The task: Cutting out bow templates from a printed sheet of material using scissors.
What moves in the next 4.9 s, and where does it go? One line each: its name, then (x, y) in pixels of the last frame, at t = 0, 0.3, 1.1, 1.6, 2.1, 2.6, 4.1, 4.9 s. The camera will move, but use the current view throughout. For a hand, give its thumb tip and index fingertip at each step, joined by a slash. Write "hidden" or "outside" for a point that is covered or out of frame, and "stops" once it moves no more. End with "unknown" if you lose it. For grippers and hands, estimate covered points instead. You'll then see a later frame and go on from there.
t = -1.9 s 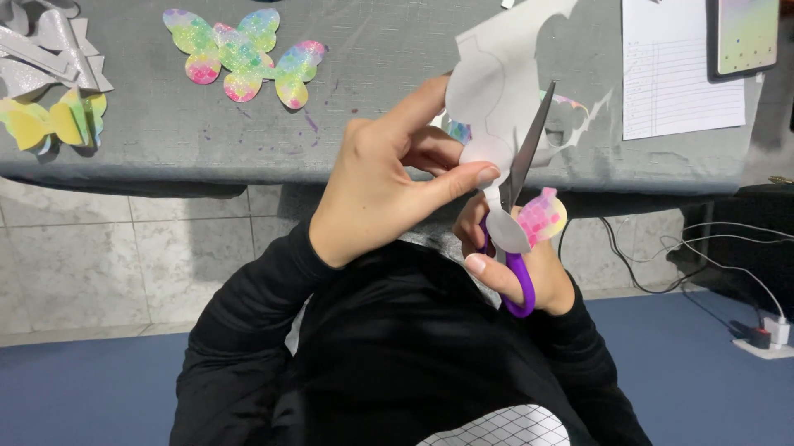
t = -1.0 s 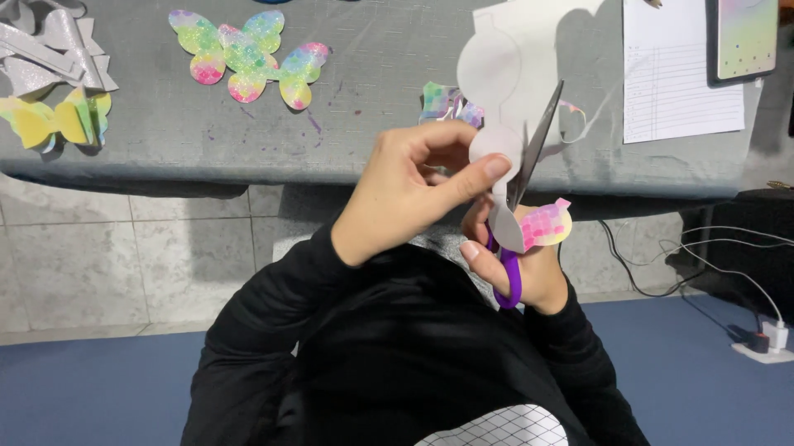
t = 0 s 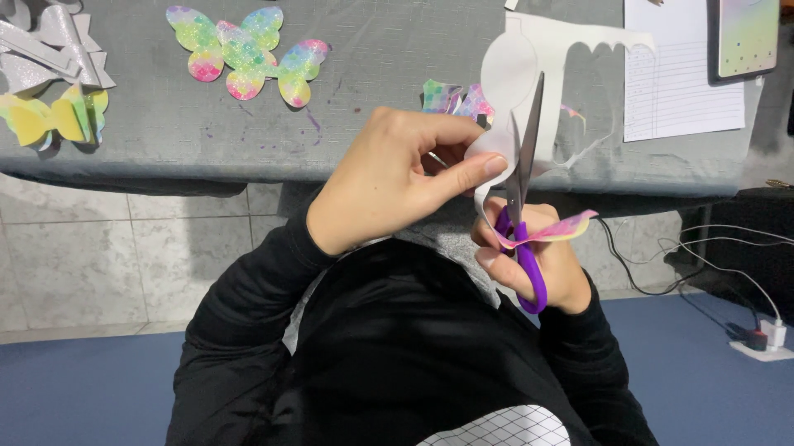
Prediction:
white-backed rainbow printed sheet: (524, 109) (525, 109) (527, 125) (534, 136) (530, 139) (531, 143) (519, 131) (521, 138)
left hand: (501, 159)/(446, 180) (505, 152)/(468, 175) (505, 165)/(474, 189) (502, 169)/(488, 187) (499, 172)/(479, 189) (499, 178)/(482, 188) (495, 150)/(485, 164) (497, 162)/(484, 177)
right hand: (478, 250)/(501, 251) (476, 251)/(492, 248) (486, 253)/(516, 248) (488, 254)/(499, 239) (495, 255)/(529, 248) (504, 257)/(542, 251) (462, 244)/(484, 238) (459, 237)/(463, 236)

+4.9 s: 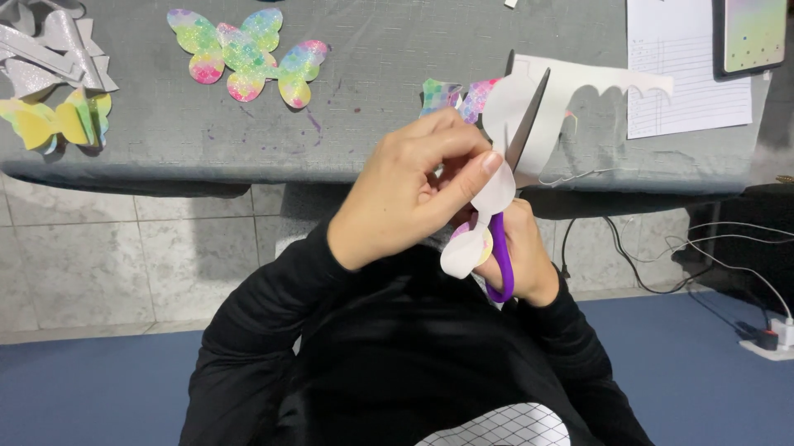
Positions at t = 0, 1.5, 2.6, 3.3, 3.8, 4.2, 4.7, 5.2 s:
purple-handled scissors: (504, 198) (511, 191) (513, 189) (515, 196) (511, 189) stops
white-backed rainbow printed sheet: (519, 136) (520, 133) (523, 122) (521, 119) (517, 118) (513, 121) (510, 128) (513, 127)
left hand: (494, 161)/(482, 176) (503, 134)/(488, 149) (506, 150)/(485, 168) (499, 147)/(484, 162) (503, 142)/(471, 173) (500, 143)/(477, 161) (512, 144)/(473, 175) (507, 143)/(466, 168)
right hand: (459, 236)/(463, 235) (458, 240)/(469, 225) (453, 236)/(462, 232) (461, 242)/(470, 244) (463, 237)/(470, 229) (465, 237)/(482, 236) (467, 237)/(483, 233) (474, 239)/(496, 242)

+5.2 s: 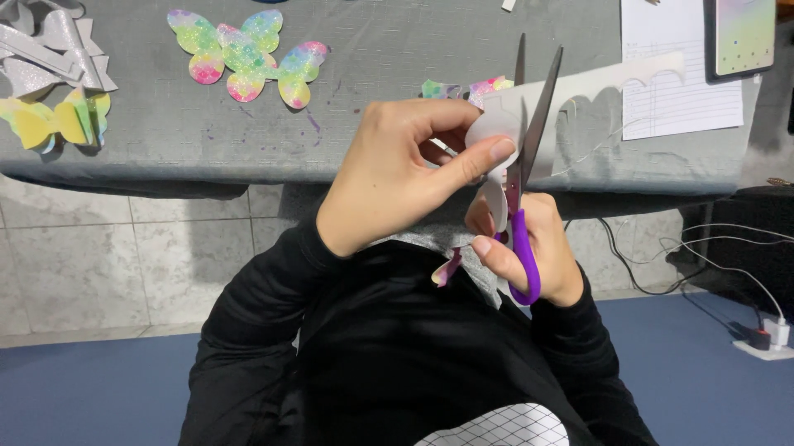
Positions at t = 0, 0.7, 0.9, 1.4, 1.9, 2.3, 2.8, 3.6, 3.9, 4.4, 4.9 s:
purple-handled scissors: (516, 188) (516, 188) (515, 187) (514, 197) (507, 188) (493, 186) (501, 193) (515, 198) stops
white-backed rainbow printed sheet: (512, 126) (508, 142) (507, 139) (505, 140) (509, 130) (498, 139) (496, 149) (501, 152) (503, 160) (500, 168) (497, 175)
left hand: (506, 142)/(466, 166) (506, 149)/(445, 172) (502, 148)/(449, 172) (496, 153)/(434, 169) (503, 140)/(498, 149) (486, 145)/(484, 156) (488, 149)/(482, 170) (496, 154)/(487, 170) (498, 153)/(491, 170) (497, 155)/(486, 176) (496, 158)/(481, 181)
right hand: (473, 238)/(495, 241) (498, 261)/(480, 237) (496, 256)/(491, 240) (489, 261)/(507, 243) (465, 241)/(481, 234) (455, 246)/(463, 232) (474, 256)/(475, 239) (486, 264)/(504, 247) (495, 268)/(497, 238) (492, 268)/(509, 245) (499, 273)/(518, 247)

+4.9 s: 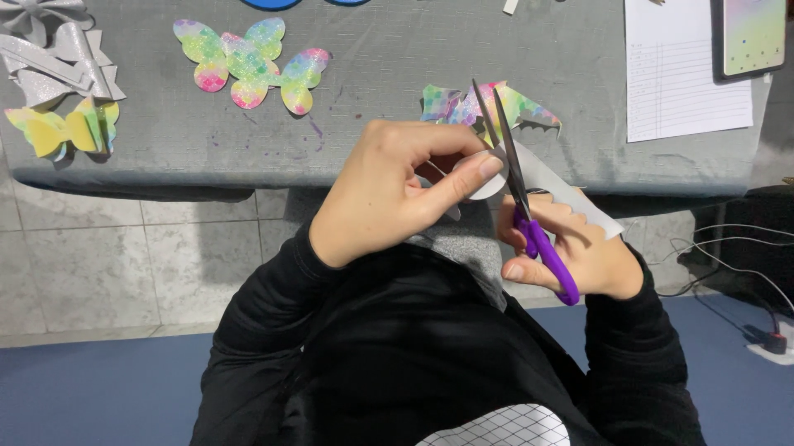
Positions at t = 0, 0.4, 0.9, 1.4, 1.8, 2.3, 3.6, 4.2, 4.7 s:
purple-handled scissors: (521, 202) (521, 201) (505, 187) (504, 179) (508, 170) (538, 160) (565, 104) (569, 99) (585, 61)
white-backed rainbow printed sheet: (496, 177) (494, 176) (498, 181) (497, 170) (499, 158) (485, 130) (490, 90) (494, 80) (514, 73)
left hand: (495, 161)/(480, 184) (495, 149)/(484, 162) (499, 148)/(490, 170) (500, 137)/(489, 159) (507, 131)/(490, 145) (504, 107)/(496, 112) (507, 47)/(513, 59) (518, 40)/(505, 58) (539, 30)/(541, 42)
right hand: (501, 275)/(521, 249) (496, 267)/(520, 247) (470, 254)/(462, 250) (460, 236)/(463, 247) (467, 227)/(468, 232) (519, 243)/(536, 219) (550, 191)/(589, 171) (548, 179)/(591, 169) (506, 85)/(536, 78)

